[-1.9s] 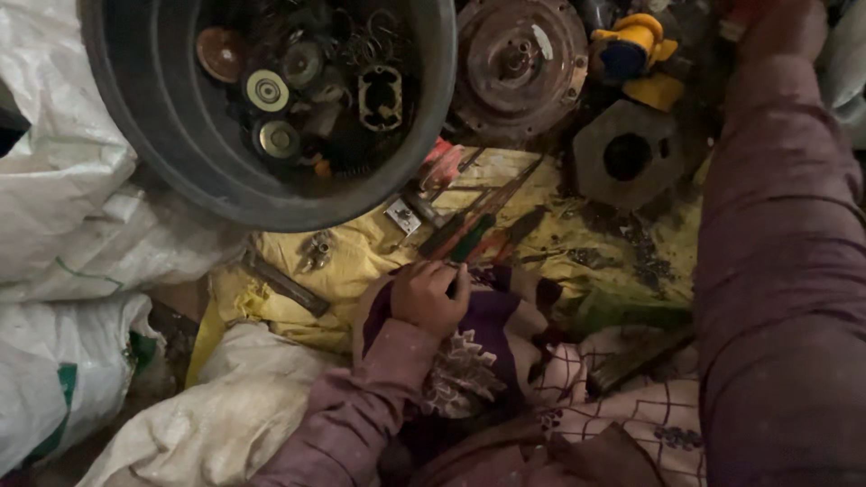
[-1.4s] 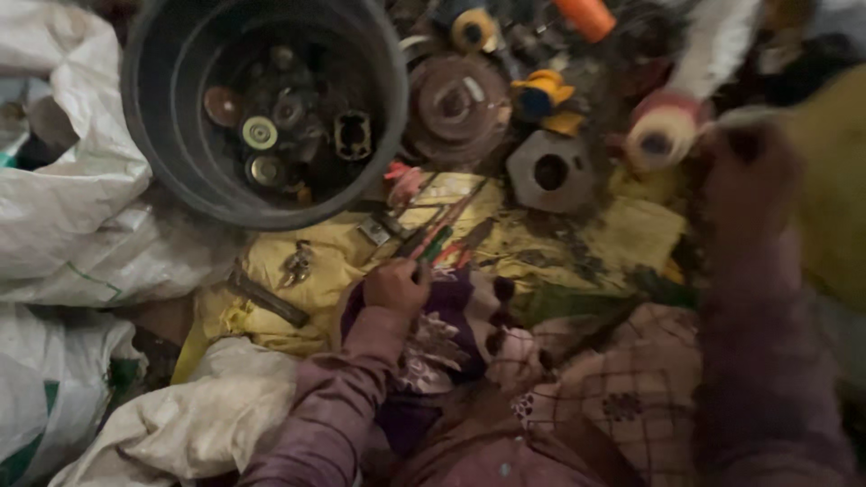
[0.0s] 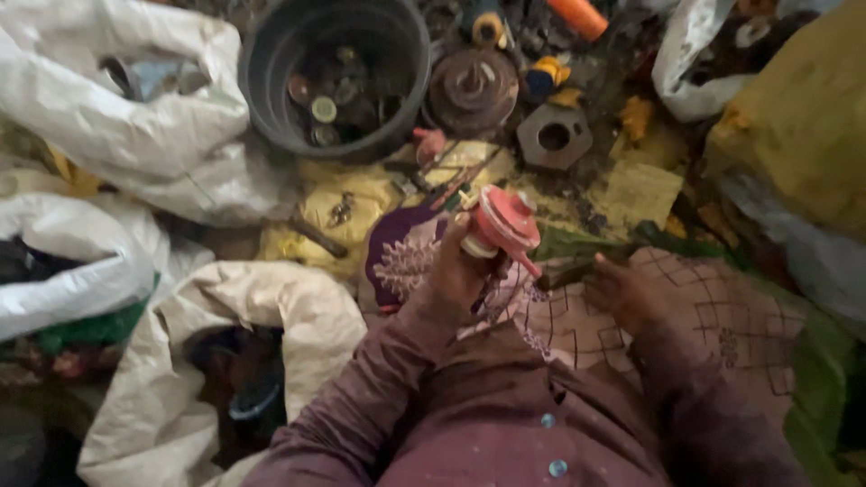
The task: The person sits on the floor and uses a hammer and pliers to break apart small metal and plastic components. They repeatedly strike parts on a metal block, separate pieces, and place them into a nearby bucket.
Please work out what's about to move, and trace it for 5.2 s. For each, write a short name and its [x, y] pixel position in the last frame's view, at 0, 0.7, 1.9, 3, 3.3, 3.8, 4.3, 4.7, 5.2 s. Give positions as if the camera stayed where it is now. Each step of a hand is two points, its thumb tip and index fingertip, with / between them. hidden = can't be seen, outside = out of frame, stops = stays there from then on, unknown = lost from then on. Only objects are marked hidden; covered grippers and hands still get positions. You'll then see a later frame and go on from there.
red gas regulator body: [501, 226] [518, 263] [532, 254] [529, 160] [531, 166] [531, 165] [538, 172] stops
hammer with wooden handle: [568, 271] [574, 270] [592, 250] [621, 269] [644, 223] [569, 176] [606, 174] [650, 181] [637, 163]
left hand: [462, 210]/[501, 208] [495, 269]/[497, 242] [516, 295]/[539, 258] [532, 187]/[517, 155] [536, 195]/[523, 173] [538, 196]/[522, 192] [540, 201]/[528, 197] [539, 205]/[527, 201] [543, 210]/[531, 202]
right hand: [603, 262]/[592, 260] [589, 260]/[583, 244] [570, 278]/[596, 234] [628, 284]/[617, 283] [648, 235]/[637, 239] [565, 224]/[587, 200] [572, 212]/[591, 205] [601, 230]/[599, 231] [596, 215]/[594, 223]

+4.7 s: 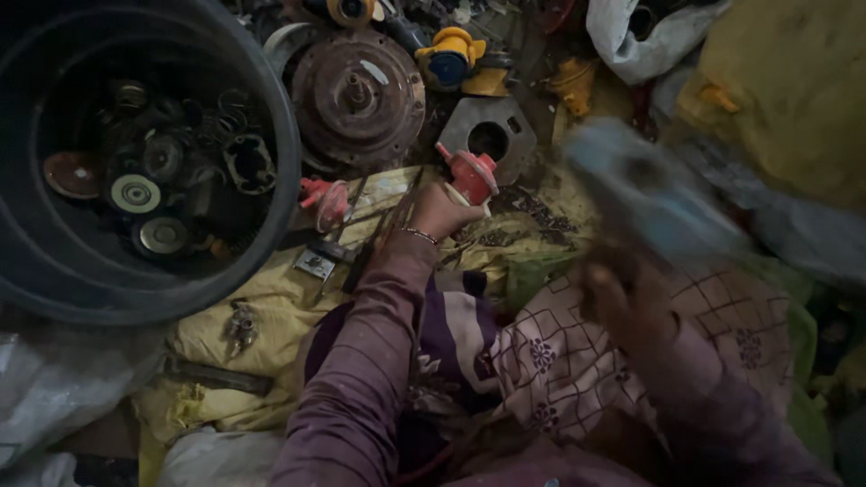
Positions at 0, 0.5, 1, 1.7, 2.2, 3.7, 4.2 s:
hammer with wooden handle: [639, 206] [630, 200] [574, 199] [767, 244] [799, 208] [517, 211] [522, 200]
left hand: [481, 212]/[464, 207] [485, 213]/[465, 200] [490, 211]/[470, 206] [489, 211]/[469, 203] [491, 211]/[469, 207] [490, 195]/[465, 178] [488, 199]/[461, 176]
right hand: [585, 264]/[576, 258] [584, 263]/[578, 263] [573, 265]/[562, 255] [595, 267]/[584, 254] [604, 250]/[589, 239] [530, 252]/[550, 260] [534, 235]/[548, 245]

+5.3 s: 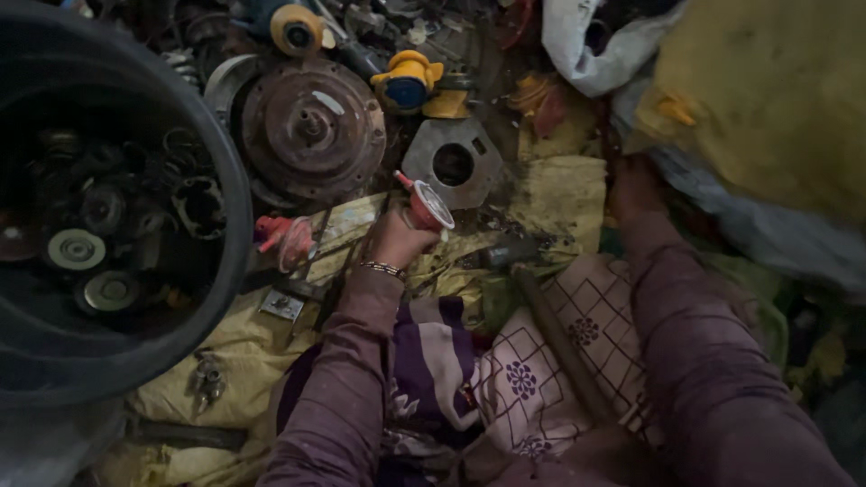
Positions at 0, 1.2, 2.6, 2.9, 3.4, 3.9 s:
red gas regulator body: [428, 206] [449, 189] [458, 181] [454, 187] [453, 195] [552, 230]
round red regulator cap: [549, 111] hidden [326, 473] outside [261, 469] [261, 469]
left hand: [439, 238]/[414, 208] [464, 222]/[447, 209] [461, 222]/[430, 188] [465, 219]/[437, 191] [470, 216]/[439, 194] [490, 256]/[489, 191]
right hand: [608, 181]/[613, 152] [501, 140]/[508, 126] [306, 352]/[279, 336] [374, 313]/[363, 266] [455, 217]/[460, 199] [546, 255]/[554, 199]

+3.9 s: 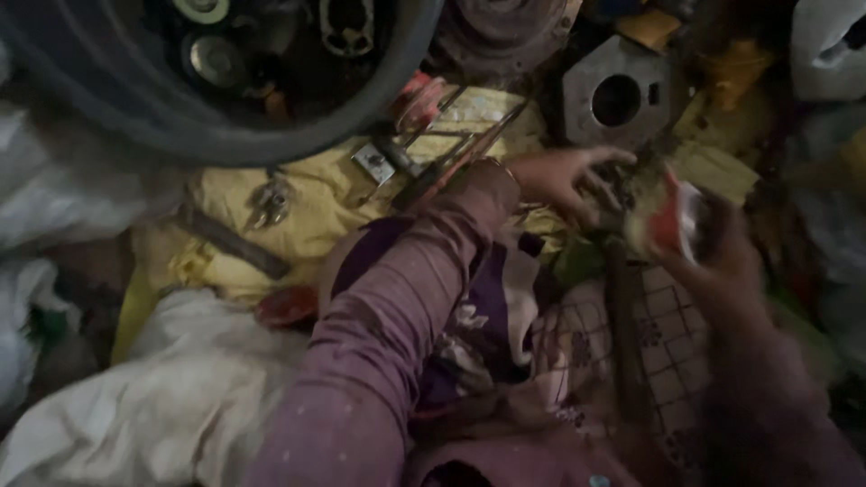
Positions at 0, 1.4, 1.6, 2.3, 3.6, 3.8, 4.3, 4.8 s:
red gas regulator body: [673, 219] hidden hidden [523, 343] [516, 316] stops
round red regulator cap: [287, 307] outside outside outside stops
left hand: [589, 216]/[618, 149] outside outside/[140, 486] [496, 276]/[540, 287] [489, 266]/[513, 273] [494, 270]/[515, 274] [499, 276]/[514, 274] [492, 271]/[510, 270]
right hand: [654, 241]/[692, 189] [645, 240]/[668, 219] [689, 258]/[717, 230] [525, 405]/[555, 340] [550, 335]/[552, 312] [555, 334]/[555, 320] [554, 330]/[557, 312] [550, 330]/[549, 310]

